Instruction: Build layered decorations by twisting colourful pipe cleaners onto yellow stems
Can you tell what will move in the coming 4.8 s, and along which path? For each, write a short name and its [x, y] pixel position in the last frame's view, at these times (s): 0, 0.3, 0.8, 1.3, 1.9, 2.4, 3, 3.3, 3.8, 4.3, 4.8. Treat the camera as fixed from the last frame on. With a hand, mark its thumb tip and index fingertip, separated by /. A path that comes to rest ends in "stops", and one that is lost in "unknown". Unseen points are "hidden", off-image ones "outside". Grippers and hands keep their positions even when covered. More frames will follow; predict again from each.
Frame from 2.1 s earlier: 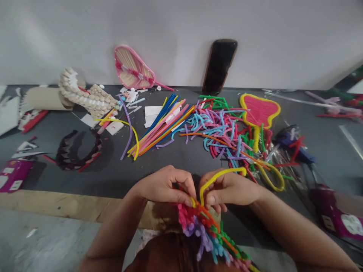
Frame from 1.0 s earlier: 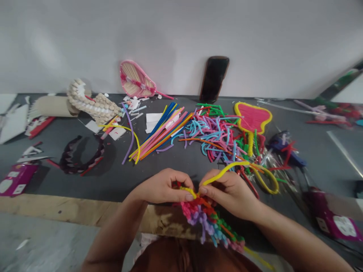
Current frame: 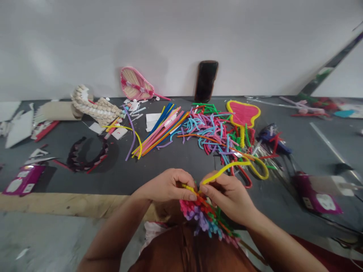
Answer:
multicoloured layered pipe cleaner decoration: [204, 215] [205, 217] [203, 227] [203, 227] [194, 224] [205, 229] [202, 230] [201, 227] [202, 217] [200, 222] [200, 224]
yellow pipe cleaner: [221, 172] [222, 176] [213, 169] [187, 170] [205, 248] [204, 241] [197, 248] [201, 240] [208, 229] [207, 214] [205, 193]
left hand: [201, 201]/[191, 201] [200, 202]/[190, 200] [201, 211]/[191, 210] [202, 209]/[189, 209] [199, 209]/[193, 211] [195, 208]/[189, 207] [196, 212]/[190, 212] [197, 211]/[192, 211] [195, 207]/[191, 203] [199, 206]/[189, 211] [198, 204]/[192, 206]
right hand: [200, 186]/[200, 190] [200, 190]/[199, 196] [198, 192]/[199, 197] [196, 197]/[192, 202] [205, 215]/[198, 217] [198, 208]/[197, 213] [197, 212]/[197, 211] [197, 204]/[196, 202] [203, 202]/[202, 196] [200, 191]/[193, 193] [206, 193]/[199, 182]

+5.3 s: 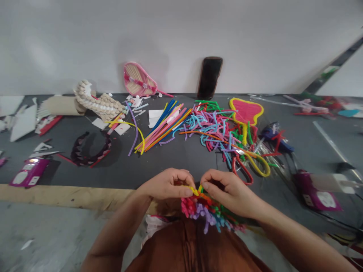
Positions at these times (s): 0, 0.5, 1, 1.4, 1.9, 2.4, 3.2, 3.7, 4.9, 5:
multicoloured layered pipe cleaner decoration: [205, 210] [204, 222] [204, 223] [203, 224] [198, 224] [206, 227] [199, 223] [197, 225] [205, 227] [205, 226]
yellow pipe cleaner: [200, 189] [195, 201] [200, 199] [204, 198] [197, 201] [199, 204] [199, 204] [197, 209] [213, 219] [217, 220]
left hand: [195, 197]/[192, 197] [197, 205]/[188, 203] [197, 209]/[190, 206] [201, 206]/[188, 202] [199, 207]/[193, 206] [200, 213]/[191, 207] [203, 205]/[198, 206] [200, 212]/[199, 208] [193, 220]/[191, 220] [193, 218]/[192, 219]
right hand: [202, 184]/[202, 191] [198, 198]/[201, 204] [200, 194]/[200, 200] [201, 199]/[200, 202] [207, 217]/[198, 212] [204, 197]/[202, 201] [208, 212]/[203, 211] [211, 217]/[204, 214] [233, 216]/[223, 217] [234, 218]/[223, 218]

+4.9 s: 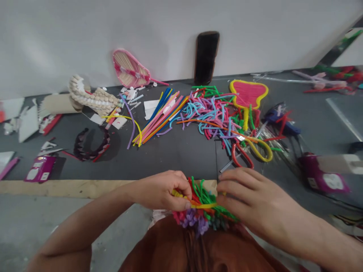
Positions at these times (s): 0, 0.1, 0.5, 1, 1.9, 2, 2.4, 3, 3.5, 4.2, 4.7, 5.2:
multicoloured layered pipe cleaner decoration: [200, 212] [201, 212] [193, 208] [192, 212] [204, 218] [204, 218] [205, 219] [205, 219] [205, 215] [196, 212] [201, 211] [194, 210]
yellow pipe cleaner: [206, 206] [209, 206] [194, 221] [196, 219] [197, 218] [199, 220] [195, 222] [201, 206] [196, 190] [190, 194] [202, 192] [193, 195]
left hand: [188, 207]/[186, 207] [189, 205]/[188, 205] [192, 208]/[191, 204] [189, 209]/[186, 206] [189, 208]/[182, 203] [188, 207]/[182, 205] [188, 204]/[183, 204] [186, 203]/[183, 207] [187, 201]/[189, 199] [189, 197]/[193, 192] [188, 194]/[191, 195] [187, 193]/[190, 192]
right hand: [225, 202]/[217, 203] [225, 204]/[216, 204] [209, 224]/[205, 233] [202, 209]/[193, 206] [191, 209]/[191, 204] [191, 207]/[192, 200] [196, 217]/[194, 213] [188, 196]/[190, 196] [196, 186]/[199, 192] [205, 205]/[196, 202] [203, 197]/[200, 198] [212, 207]/[199, 200]

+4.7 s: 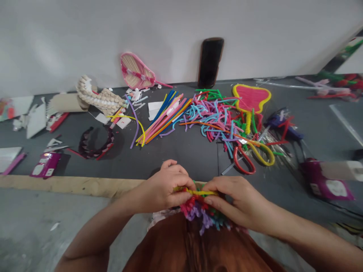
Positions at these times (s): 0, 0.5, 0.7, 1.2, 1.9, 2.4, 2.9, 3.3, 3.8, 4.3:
multicoloured layered pipe cleaner decoration: [202, 211] [195, 210] [196, 210] [193, 189] [176, 185] [177, 190] [179, 185] [181, 196] stops
yellow pipe cleaner: [203, 193] [195, 195] [193, 194] [195, 218] [164, 203] [167, 215] [174, 190] [181, 199] [178, 200] [177, 202]
left hand: [189, 194]/[193, 195] [189, 193]/[191, 193] [193, 201]/[196, 186] [181, 201]/[192, 200] [159, 194]/[156, 158] [155, 198]/[162, 186] [173, 189]/[167, 188] [174, 205]/[169, 201] [177, 203]/[171, 202] [174, 203]/[173, 204]
right hand: [205, 197]/[202, 198] [213, 207]/[200, 200] [213, 211]/[201, 202] [202, 203]/[195, 181] [188, 202]/[185, 174] [195, 192]/[191, 173] [179, 207]/[179, 203] [194, 193]/[188, 196] [184, 196]/[178, 195] [184, 197]/[183, 201]

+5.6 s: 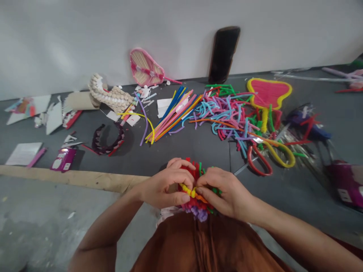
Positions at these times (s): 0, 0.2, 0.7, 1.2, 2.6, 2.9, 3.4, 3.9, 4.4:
multicoloured layered pipe cleaner decoration: [196, 196] [196, 196] [198, 198] [197, 196] [204, 198] [202, 200] stops
left hand: [191, 201]/[188, 194] [192, 195]/[190, 195] [194, 200]/[187, 199] [194, 198]/[189, 196] [195, 195]/[192, 194] [195, 196]/[194, 193] [194, 197]/[193, 198] [193, 195]/[190, 198] [193, 196]/[196, 195]

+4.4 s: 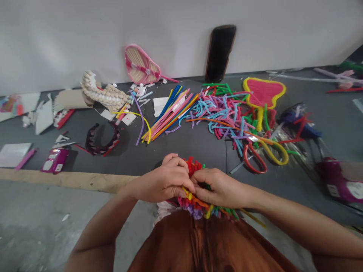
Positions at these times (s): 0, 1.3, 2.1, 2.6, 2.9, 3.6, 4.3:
multicoloured layered pipe cleaner decoration: [197, 200] [199, 188] [199, 188] [198, 189] [198, 190] [198, 190] [200, 201]
yellow pipe cleaner: [189, 195] [186, 187] [188, 185] [190, 185] [190, 185] [190, 184] [193, 195]
left hand: [190, 196]/[193, 194] [181, 188]/[183, 180] [186, 190]/[182, 194] [186, 192]/[184, 197] [188, 190]/[182, 198] [188, 189]/[188, 197] [192, 194]/[192, 194]
right hand: [195, 189]/[199, 195] [194, 187]/[191, 190] [193, 184]/[194, 188] [194, 182]/[194, 185] [194, 181]/[195, 184] [195, 180]/[195, 184] [199, 187]/[198, 195]

